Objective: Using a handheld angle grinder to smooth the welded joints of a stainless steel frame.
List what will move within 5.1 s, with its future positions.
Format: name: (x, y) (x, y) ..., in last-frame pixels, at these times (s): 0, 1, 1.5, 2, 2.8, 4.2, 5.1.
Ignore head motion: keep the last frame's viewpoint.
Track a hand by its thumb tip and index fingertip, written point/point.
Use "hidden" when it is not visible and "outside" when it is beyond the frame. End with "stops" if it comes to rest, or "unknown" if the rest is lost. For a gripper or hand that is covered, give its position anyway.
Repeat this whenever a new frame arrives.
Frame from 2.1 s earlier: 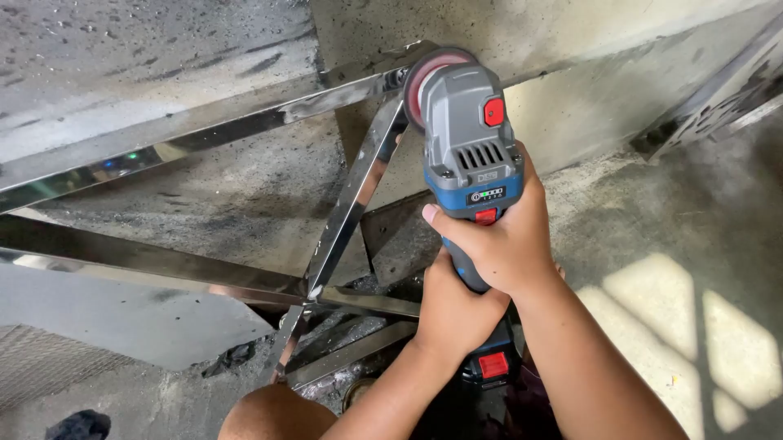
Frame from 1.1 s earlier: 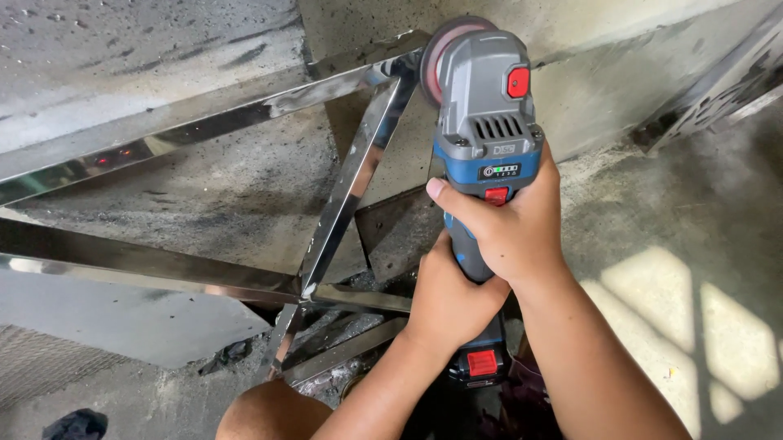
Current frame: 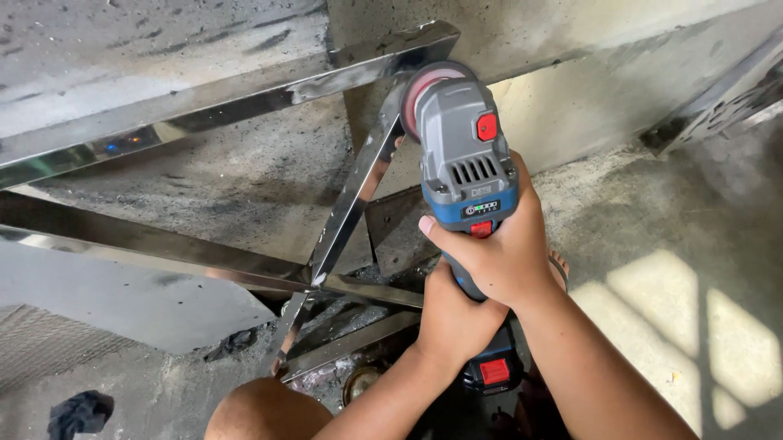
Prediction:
grey and blue cordless angle grinder: (473, 209) (460, 220) (475, 204) (474, 213) (476, 211) (482, 199) (456, 230)
right hand: (429, 220)/(472, 164) (419, 231)/(460, 161) (429, 214)/(475, 157) (433, 224)/(473, 168) (436, 222)/(477, 165) (437, 212)/(480, 157) (417, 245)/(452, 173)

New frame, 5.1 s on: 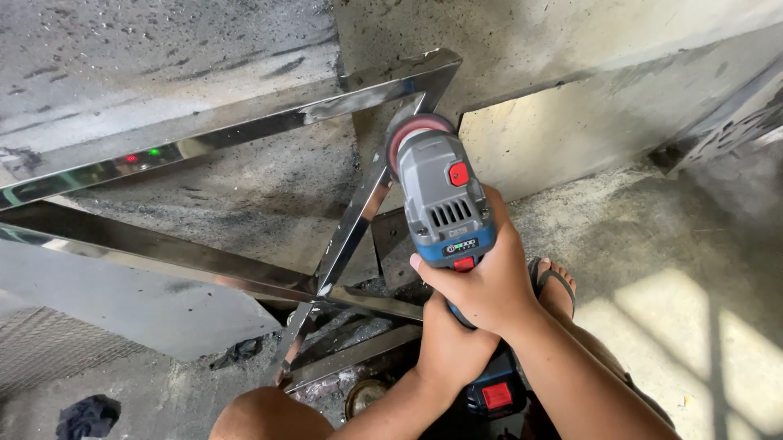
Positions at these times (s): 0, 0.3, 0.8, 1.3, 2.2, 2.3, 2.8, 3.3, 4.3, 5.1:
grey and blue cordless angle grinder: (456, 246) (469, 230) (457, 239) (464, 230) (475, 228) (471, 234) (475, 225) (471, 224) (457, 236) (490, 216)
left hand: (504, 305)/(493, 279) (502, 304)/(486, 284) (497, 304)/(487, 275) (498, 299)/(485, 279) (504, 304)/(484, 288) (504, 307)/(493, 288) (506, 304)/(484, 283) (500, 301)/(480, 276) (494, 302)/(486, 271) (498, 302)/(476, 277)
right hand: (418, 259)/(453, 191) (426, 241)/(463, 185) (419, 253)/(455, 187) (423, 239)/(460, 186) (431, 238)/(471, 187) (430, 246)/(469, 195) (433, 234)/(473, 185) (429, 233)/(469, 182) (418, 246)/(459, 177) (446, 217)/(478, 190)

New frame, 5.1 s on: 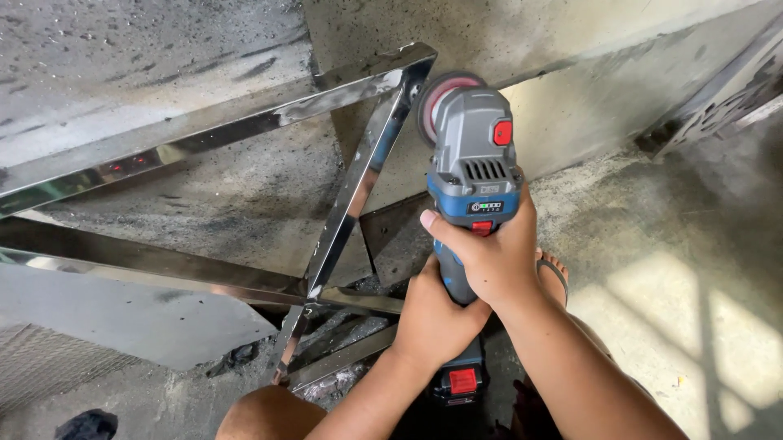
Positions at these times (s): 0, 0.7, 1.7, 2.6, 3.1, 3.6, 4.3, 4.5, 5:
grey and blue cordless angle grinder: (475, 209) (465, 217) (452, 222) (445, 221) (449, 218) (439, 223) (445, 216) (441, 220) (453, 214)
right hand: (430, 213)/(461, 184) (422, 226)/(462, 178) (408, 232)/(451, 179) (400, 231)/(441, 179) (404, 226)/(446, 173) (393, 236)/(432, 177) (400, 226)/(443, 178) (396, 232)/(436, 178) (407, 223)/(450, 177)

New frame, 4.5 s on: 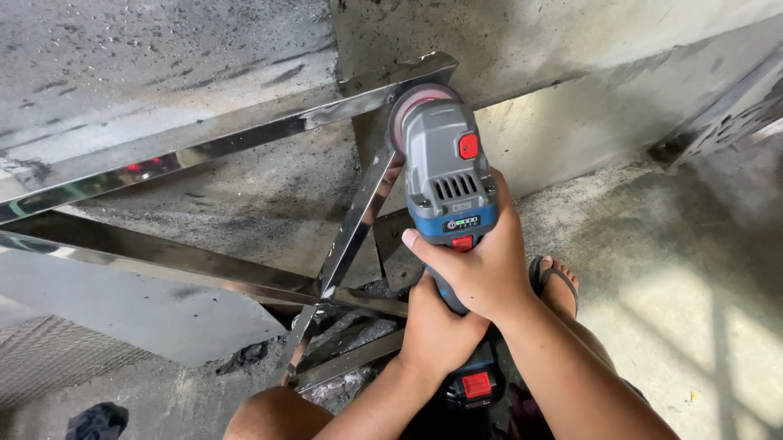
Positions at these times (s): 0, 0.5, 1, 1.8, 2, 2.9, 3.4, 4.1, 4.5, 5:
grey and blue cordless angle grinder: (455, 222) (468, 218) (461, 220) (458, 223) (472, 216) (462, 222) (466, 220) (465, 239) stops
right hand: (412, 233)/(453, 181) (422, 225)/(466, 181) (417, 229)/(461, 178) (415, 232)/(453, 176) (428, 223)/(467, 186) (421, 234)/(458, 180) (424, 230)/(464, 175) (429, 250)/(463, 195) (429, 240)/(467, 188) (423, 242)/(464, 190)

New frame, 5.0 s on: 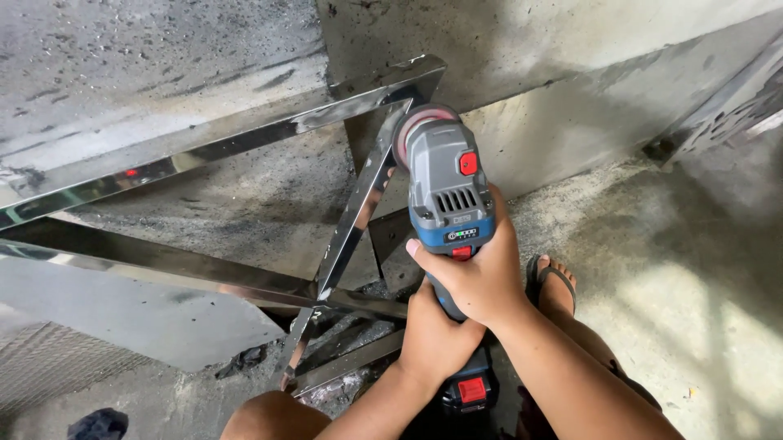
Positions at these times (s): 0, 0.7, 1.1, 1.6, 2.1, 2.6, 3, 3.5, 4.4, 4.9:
grey and blue cordless angle grinder: (455, 235) (455, 240) (465, 228) (453, 244) (464, 223) (467, 223) (475, 199) (461, 222) (460, 224) (482, 193)
left hand: (483, 305)/(467, 280) (487, 310)/(471, 282) (491, 305)/(473, 280) (488, 311)/(475, 283) (492, 301)/(471, 278) (492, 302)/(471, 280) (495, 281)/(471, 263) (491, 296)/(473, 272) (491, 296)/(473, 269) (498, 278)/(472, 266)
right hand: (415, 243)/(455, 191) (416, 249)/(455, 193) (424, 236)/(465, 190) (413, 252)/(448, 199) (423, 233)/(464, 186) (425, 235)/(466, 188) (430, 208)/(462, 166) (420, 231)/(459, 178) (418, 233)/(461, 182) (434, 198)/(460, 168)

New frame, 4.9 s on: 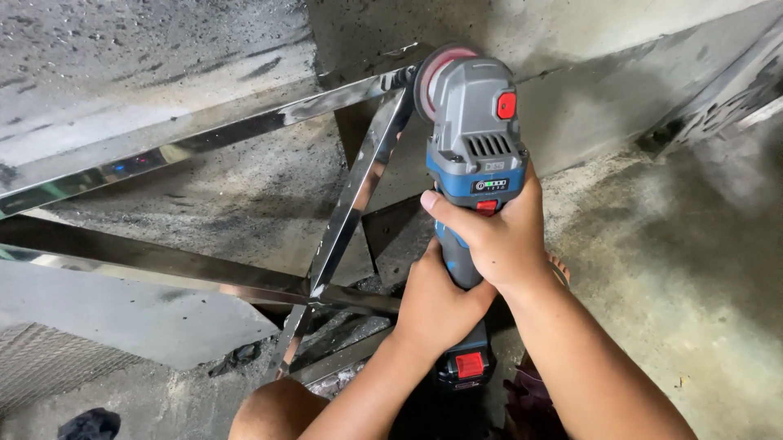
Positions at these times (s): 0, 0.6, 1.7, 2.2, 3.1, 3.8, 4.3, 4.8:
grey and blue cordless angle grinder: (478, 188) (515, 178) (497, 180) (486, 182) (484, 186) (476, 185) (481, 185) (471, 190)
left hand: (494, 276)/(468, 263) (511, 294)/(468, 250) (500, 294)/(452, 259) (495, 285)/(452, 259) (495, 278)/(445, 244) (497, 278)/(457, 254) (493, 278)/(449, 255) (497, 281)/(456, 256)
right hand: (429, 194)/(456, 163) (462, 171)/(489, 162) (448, 187)/(460, 174) (434, 190)/(461, 165) (433, 190)/(455, 168) (424, 195)/(449, 161) (429, 191)/(454, 158) (419, 206)/(448, 156)

